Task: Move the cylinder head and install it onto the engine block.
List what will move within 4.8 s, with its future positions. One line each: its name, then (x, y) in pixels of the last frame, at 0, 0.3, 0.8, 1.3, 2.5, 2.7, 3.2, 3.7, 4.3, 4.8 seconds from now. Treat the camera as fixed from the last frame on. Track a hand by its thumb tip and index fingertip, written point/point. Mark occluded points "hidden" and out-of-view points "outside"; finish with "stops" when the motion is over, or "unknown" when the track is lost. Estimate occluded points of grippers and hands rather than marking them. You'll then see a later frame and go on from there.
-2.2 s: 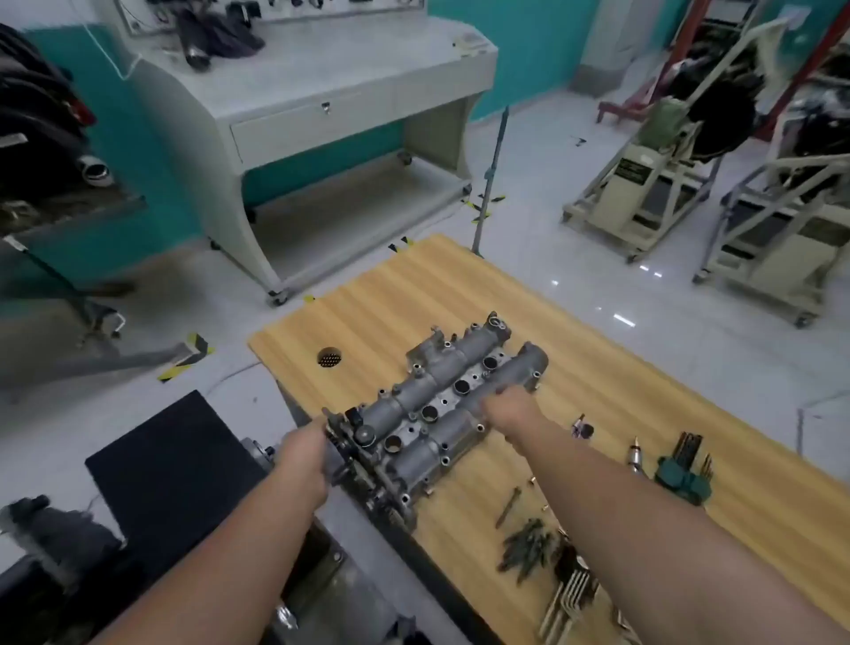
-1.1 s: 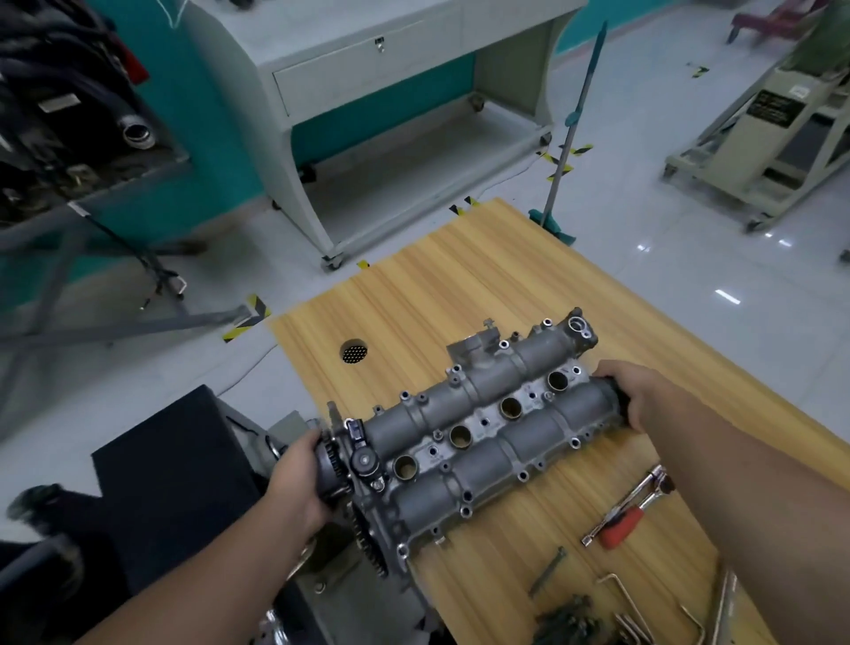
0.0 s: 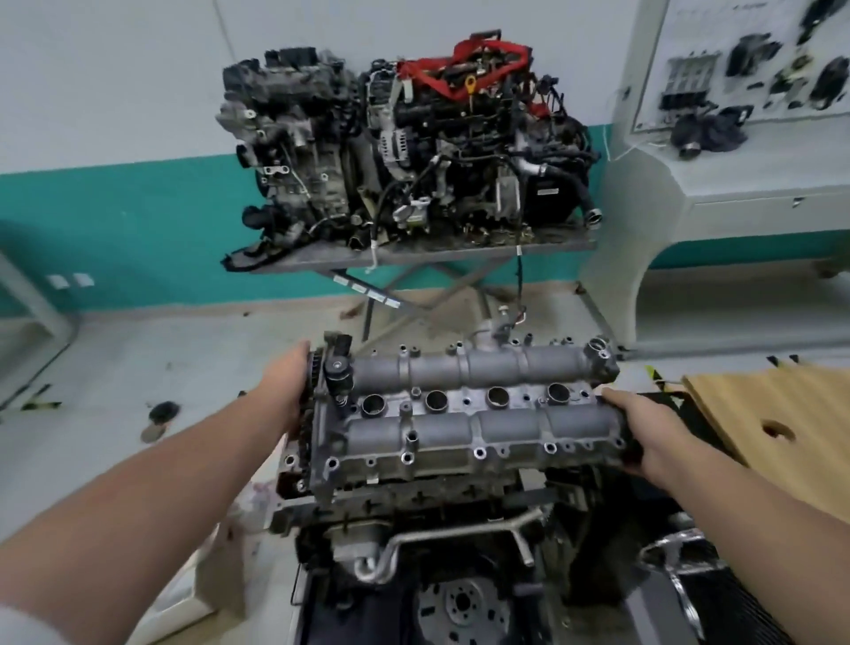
grey aluminium cylinder head: (462, 410) (383, 429) (384, 440) (385, 441) (378, 443) (378, 443) (374, 442) (379, 442) (379, 435) (379, 442)
left hand: (312, 343)/(328, 363) (242, 373)/(259, 390) (252, 389)/(269, 406) (258, 392)/(277, 413) (257, 423)/(284, 453) (258, 422)/(284, 452) (299, 457)/(278, 435) (322, 531)/(324, 462) (325, 522)/(327, 458) (334, 515)/(333, 450)
right hand: (595, 392)/(595, 405) (508, 398)/(519, 421) (500, 409)/(520, 434) (495, 410)/(517, 432) (491, 424)/(500, 436) (492, 426)/(501, 437) (497, 419)/(505, 436) stops

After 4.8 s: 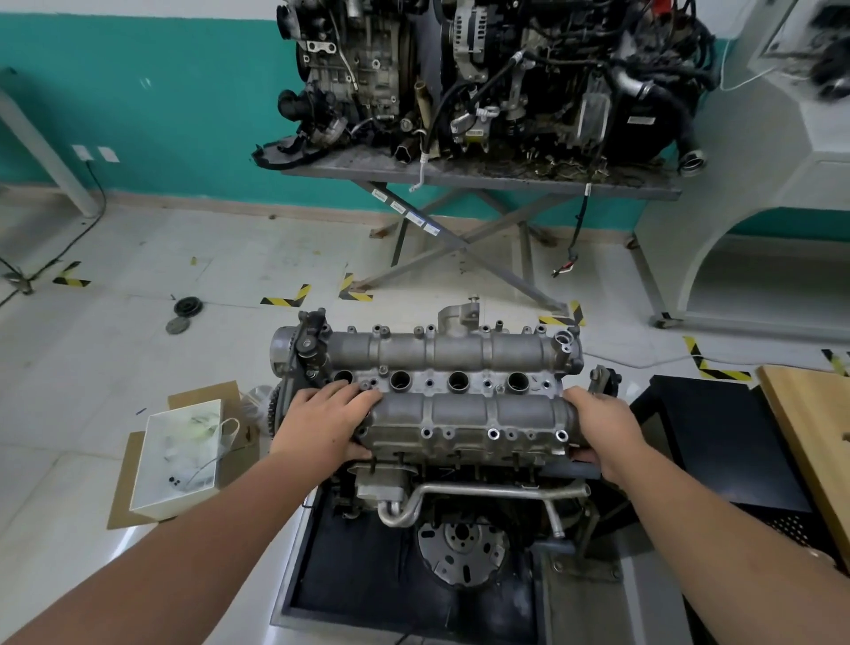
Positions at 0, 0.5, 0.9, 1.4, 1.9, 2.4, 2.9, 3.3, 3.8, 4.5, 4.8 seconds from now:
left hand: (369, 463)/(374, 394) (367, 467)/(365, 403) (367, 460)/(365, 398) (369, 457)/(368, 393) (375, 443)/(375, 378) (366, 457)/(367, 397) (364, 458)/(358, 419) (372, 458)/(358, 416) (365, 465)/(353, 420) stops
right hand: (562, 391)/(561, 408) (566, 388)/(572, 417) (567, 388)/(572, 415) (563, 377)/(578, 406) (561, 375)/(576, 404) (556, 382)/(569, 404) (559, 384)/(569, 405) (560, 387)/(569, 407) (560, 383)/(571, 412) (484, 455)/(487, 387) (482, 455)/(489, 388)

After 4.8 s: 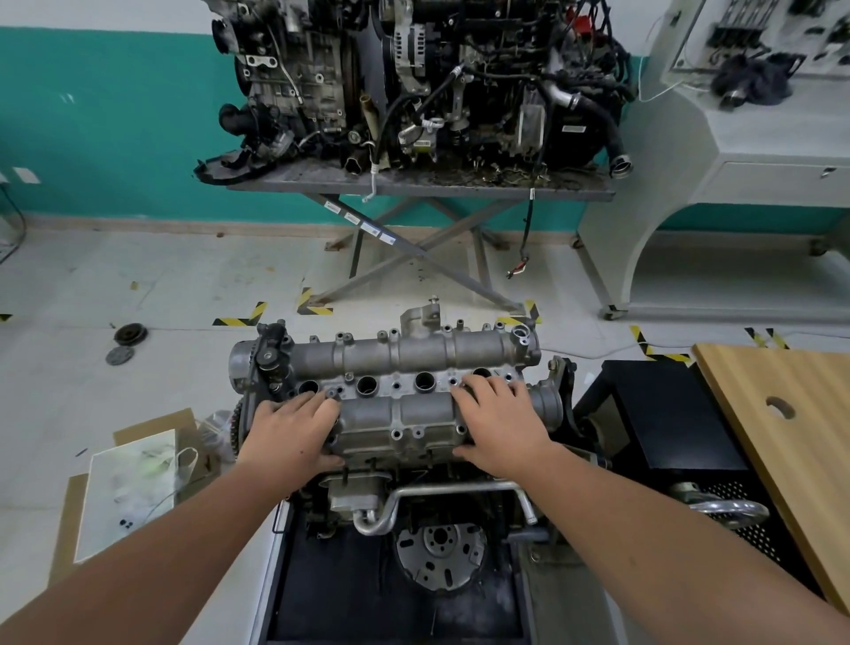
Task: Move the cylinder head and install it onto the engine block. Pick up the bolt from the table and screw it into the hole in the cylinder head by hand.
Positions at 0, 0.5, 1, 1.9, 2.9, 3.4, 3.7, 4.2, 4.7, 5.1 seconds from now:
grey aluminium cylinder head: (393, 395) (394, 394) (393, 395) (394, 396) (397, 393) (450, 395) hidden hidden hidden hidden
left hand: (337, 475)/(323, 429) (332, 492)/(319, 436) (334, 480)/(320, 430) (355, 460)/(335, 409) (422, 452)/(408, 394) (670, 491)/(683, 431) outside outside outside outside
right hand: (452, 451)/(454, 385) (456, 453)/(456, 391) (452, 451)/(453, 386) (451, 455)/(453, 391) (460, 444)/(458, 379) (683, 485)/(694, 431) outside outside outside outside

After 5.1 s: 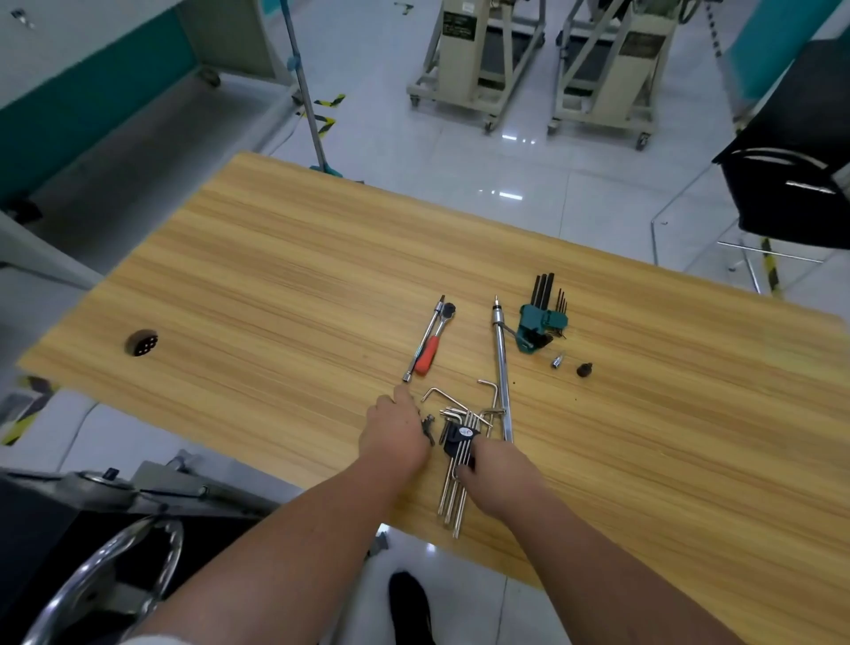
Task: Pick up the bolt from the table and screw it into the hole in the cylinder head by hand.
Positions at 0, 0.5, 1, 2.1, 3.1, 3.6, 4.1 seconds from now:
bunch of dark bolts: (424, 428) (415, 425) hidden (360, 418) (348, 445) (347, 470) (338, 475)
single steel bolt: hidden hidden (420, 460) (410, 447) hidden hidden (380, 418)
left hand: (424, 432)/(402, 395) (402, 426)/(403, 412) (392, 422)/(402, 399) (366, 406)/(354, 389) (357, 428)/(349, 413) (359, 446)/(353, 437) (343, 423)/(343, 440)
right hand: (459, 464)/(471, 463) (464, 458)/(472, 459) (447, 444)/(443, 440) (433, 452)/(425, 438) (415, 448)/(400, 440) (420, 437)/(404, 433) (374, 422)/(379, 406)

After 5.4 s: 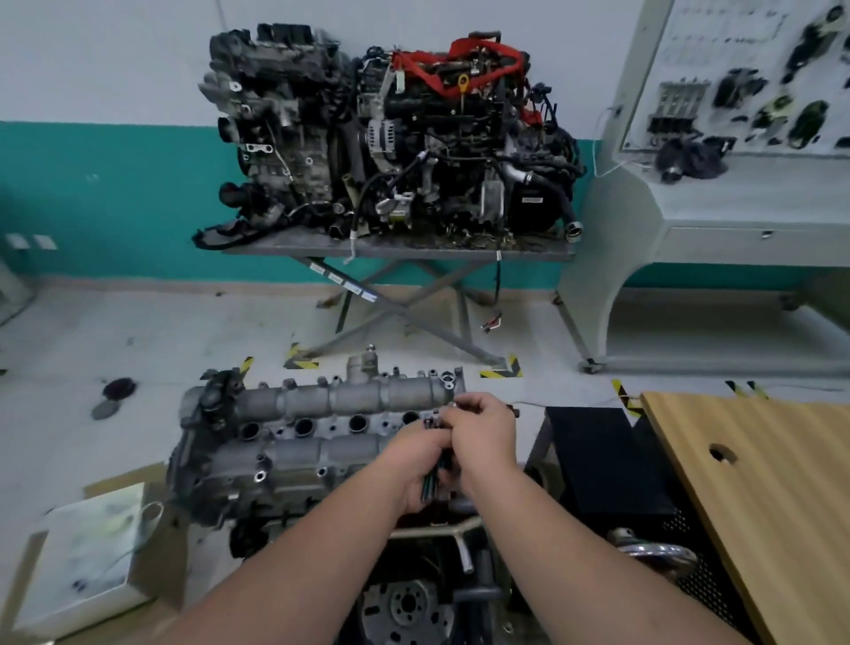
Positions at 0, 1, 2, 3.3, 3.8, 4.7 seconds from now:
bunch of dark bolts: (432, 465) (275, 388) (306, 391) (324, 407) (324, 409) (334, 385)
left hand: (462, 442)/(466, 432) (300, 376)/(296, 374) (322, 397)/(314, 392) (324, 415)/(318, 410) (326, 412)/(324, 409) (334, 347)/(336, 359)
right hand: (443, 411)/(449, 399) (394, 403)/(390, 400) (380, 417)/(382, 422) (371, 413)/(388, 421) (376, 407)/(389, 419) (330, 378)/(339, 380)

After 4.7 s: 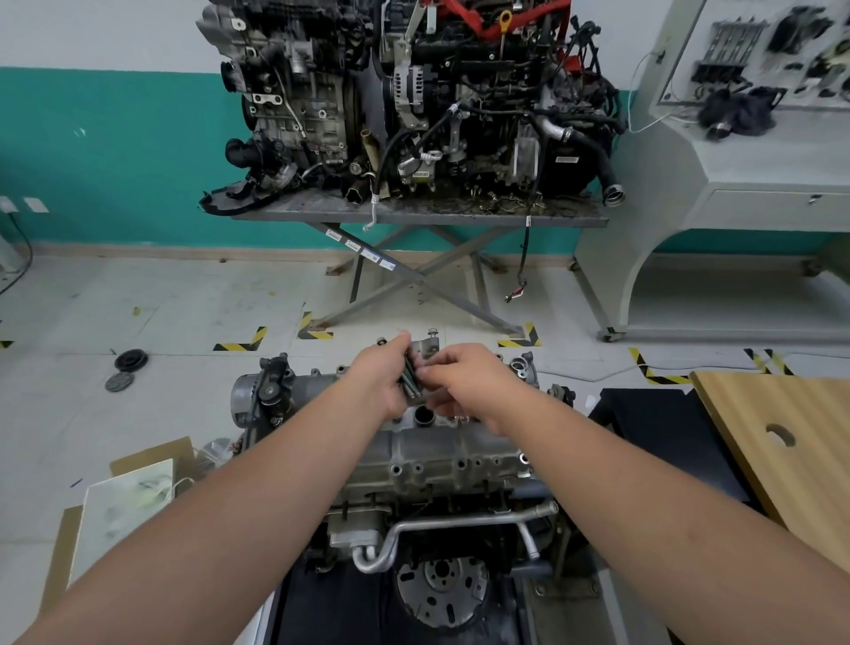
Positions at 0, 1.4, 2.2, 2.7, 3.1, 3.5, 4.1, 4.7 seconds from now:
bunch of dark bolts: (409, 378) (452, 419) (480, 420) (445, 390) (449, 390) (450, 392) (451, 394) (460, 402)
single steel bolt: hidden hidden (505, 387) (544, 459) (532, 449) (523, 453) hidden hidden
left hand: (404, 335)/(412, 350) (490, 414)/(501, 405) (501, 425)/(511, 407) (456, 396)/(462, 381) (458, 397)/(464, 382) (461, 399)/(467, 384) (461, 400)/(467, 388) (478, 408)/(481, 399)
right hand: (411, 372)/(419, 374) (452, 358)/(443, 376) (512, 363)/(512, 370) (544, 437)/(541, 443) (538, 433)/(545, 447) (529, 452)/(526, 462) (510, 434)/(548, 459) (475, 406)/(466, 400)

